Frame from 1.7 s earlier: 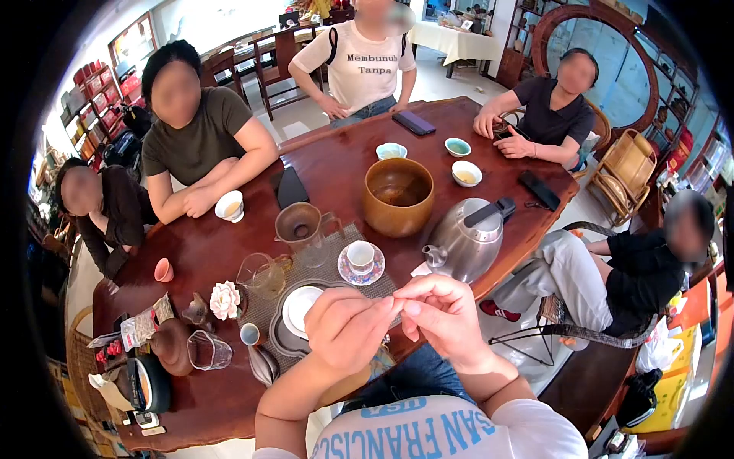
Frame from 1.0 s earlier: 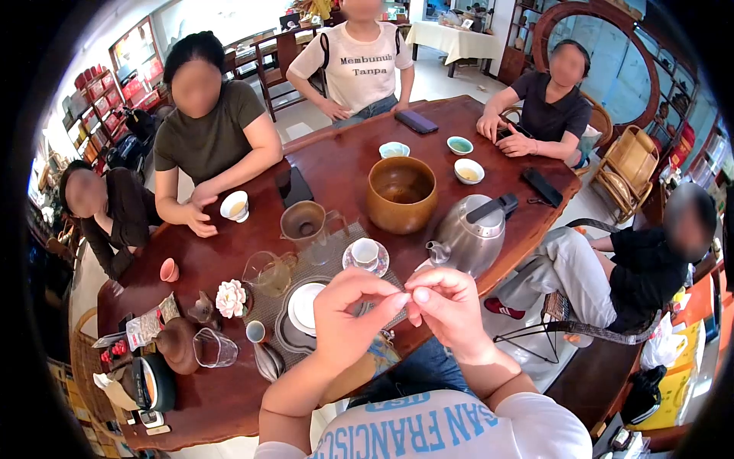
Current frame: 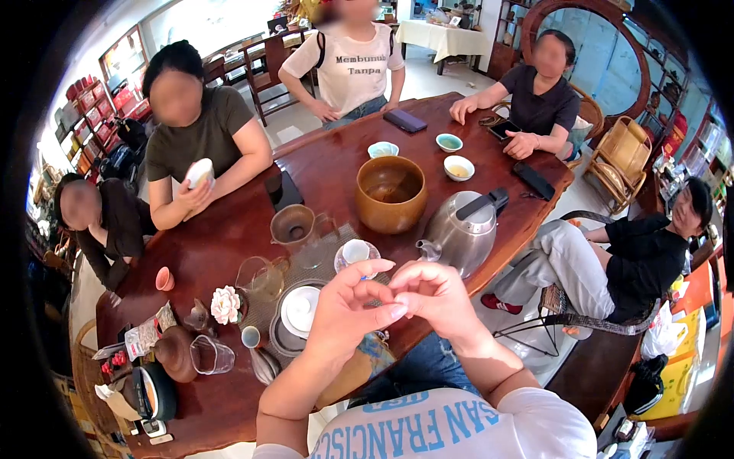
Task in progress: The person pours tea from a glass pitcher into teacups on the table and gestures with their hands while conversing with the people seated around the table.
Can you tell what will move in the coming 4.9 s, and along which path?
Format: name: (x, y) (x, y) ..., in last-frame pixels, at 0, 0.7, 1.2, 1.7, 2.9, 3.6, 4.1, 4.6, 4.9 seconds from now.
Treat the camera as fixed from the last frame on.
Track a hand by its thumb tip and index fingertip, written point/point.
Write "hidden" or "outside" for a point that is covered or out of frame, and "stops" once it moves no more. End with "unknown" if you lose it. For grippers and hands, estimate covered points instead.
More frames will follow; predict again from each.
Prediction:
left hand: (399, 312)/(389, 267) (408, 329)/(408, 304) (419, 336)/(405, 294) (405, 348)/(339, 251) (373, 350)/(354, 343) (320, 270)/(316, 281) (385, 315)/(375, 263) (382, 315)/(374, 263) (397, 335)/(344, 256)
right hand: (398, 299)/(394, 287) (510, 248)/(510, 244) (397, 297)/(404, 295) (453, 275)/(486, 225) (385, 299)/(396, 301) (386, 291)/(403, 301) (386, 295)/(396, 298) (384, 295)/(397, 298) (458, 311)/(466, 310)

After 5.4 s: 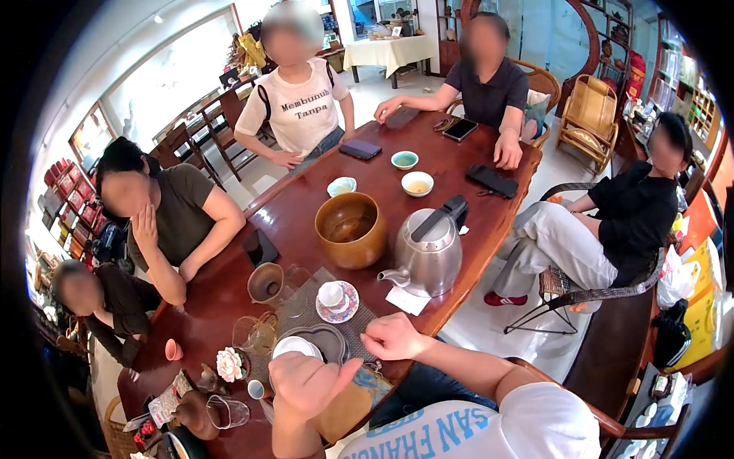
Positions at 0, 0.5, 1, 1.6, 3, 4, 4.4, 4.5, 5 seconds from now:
left hand: (356, 365)/(328, 385) (358, 374)/(287, 302) (287, 367)/(280, 372) (304, 354)/(285, 371) (353, 384)/(285, 298) (316, 439)/(300, 334) outside/(347, 398) outside/(350, 398) outside/(362, 411)
right hand: (364, 339)/(378, 339) (383, 332)/(382, 312) (349, 338)/(361, 340) (353, 339)/(366, 339) (398, 297)/(398, 264) (473, 299)/(425, 302) (470, 355)/(361, 396) (469, 359)/(363, 397) (478, 353)/(395, 401)

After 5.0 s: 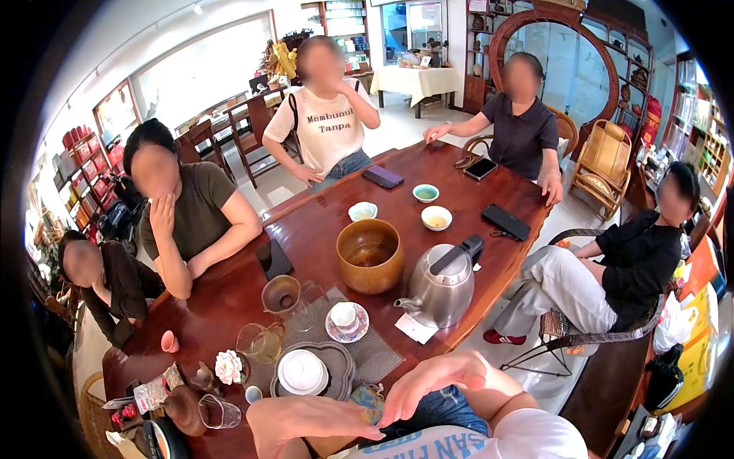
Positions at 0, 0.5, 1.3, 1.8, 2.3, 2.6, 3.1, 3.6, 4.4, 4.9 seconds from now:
right hand: (488, 379)/(407, 419) (517, 346)/(441, 415) (443, 359)/(398, 399) (452, 369)/(400, 399) (446, 371)/(422, 353) (545, 367)/(554, 342) (416, 385)/(429, 368) (428, 375)/(425, 365) (385, 367)/(398, 362) (440, 369)/(402, 378)

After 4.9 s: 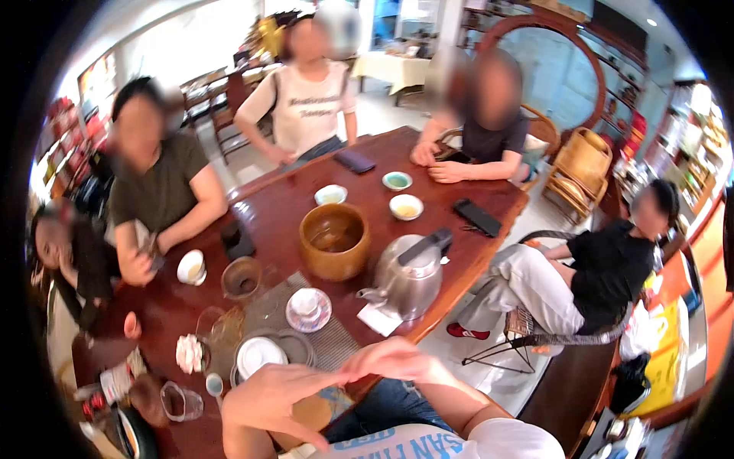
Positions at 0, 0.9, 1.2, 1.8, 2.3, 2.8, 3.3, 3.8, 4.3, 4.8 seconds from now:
left hand: (330, 435)/(338, 384) (339, 452)/(345, 357) outside/(364, 374) outside/(364, 367) outside/(343, 407) (345, 417)/(315, 395) (371, 410)/(333, 409) (356, 440)/(327, 370) (365, 415)/(329, 320) outside/(375, 424)
right hand: (405, 367)/(365, 373) (500, 375)/(471, 334) (455, 395)/(418, 369) (412, 369)/(443, 360) (423, 415)/(414, 414) (374, 375)/(392, 367) (373, 364)/(388, 364) (399, 378)/(404, 372) (416, 361)/(414, 332) (390, 431)/(389, 426)

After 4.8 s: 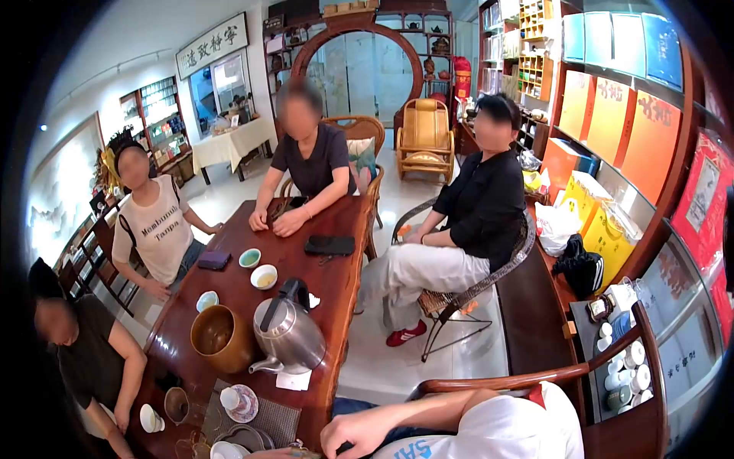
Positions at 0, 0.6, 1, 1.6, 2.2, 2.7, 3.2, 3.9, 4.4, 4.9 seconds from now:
left hand: outside outside/(256, 421) outside outside outside outside outside/(294, 439) unknown
right hand: outside/(339, 457) (383, 431)/(295, 394) (415, 390)/(295, 400) (363, 456)/outside outside outside (397, 415)/(347, 434) (456, 384)/(408, 455) (379, 416)/(289, 422) unknown

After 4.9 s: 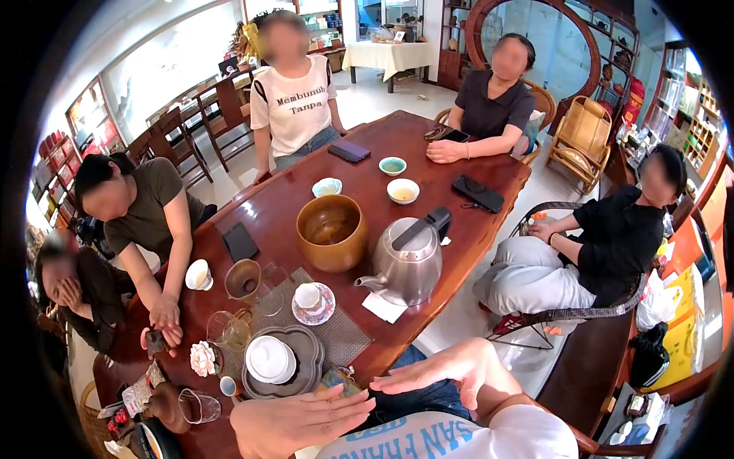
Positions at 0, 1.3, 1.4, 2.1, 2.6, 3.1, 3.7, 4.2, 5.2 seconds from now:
left hand: outside/(367, 415) (375, 378)/(341, 393) (367, 372)/(338, 393) (366, 384)/(342, 397) (364, 380)/(341, 391) (398, 396)/(369, 406) (401, 402)/(376, 397) (403, 399)/(374, 405) outside/(352, 383)

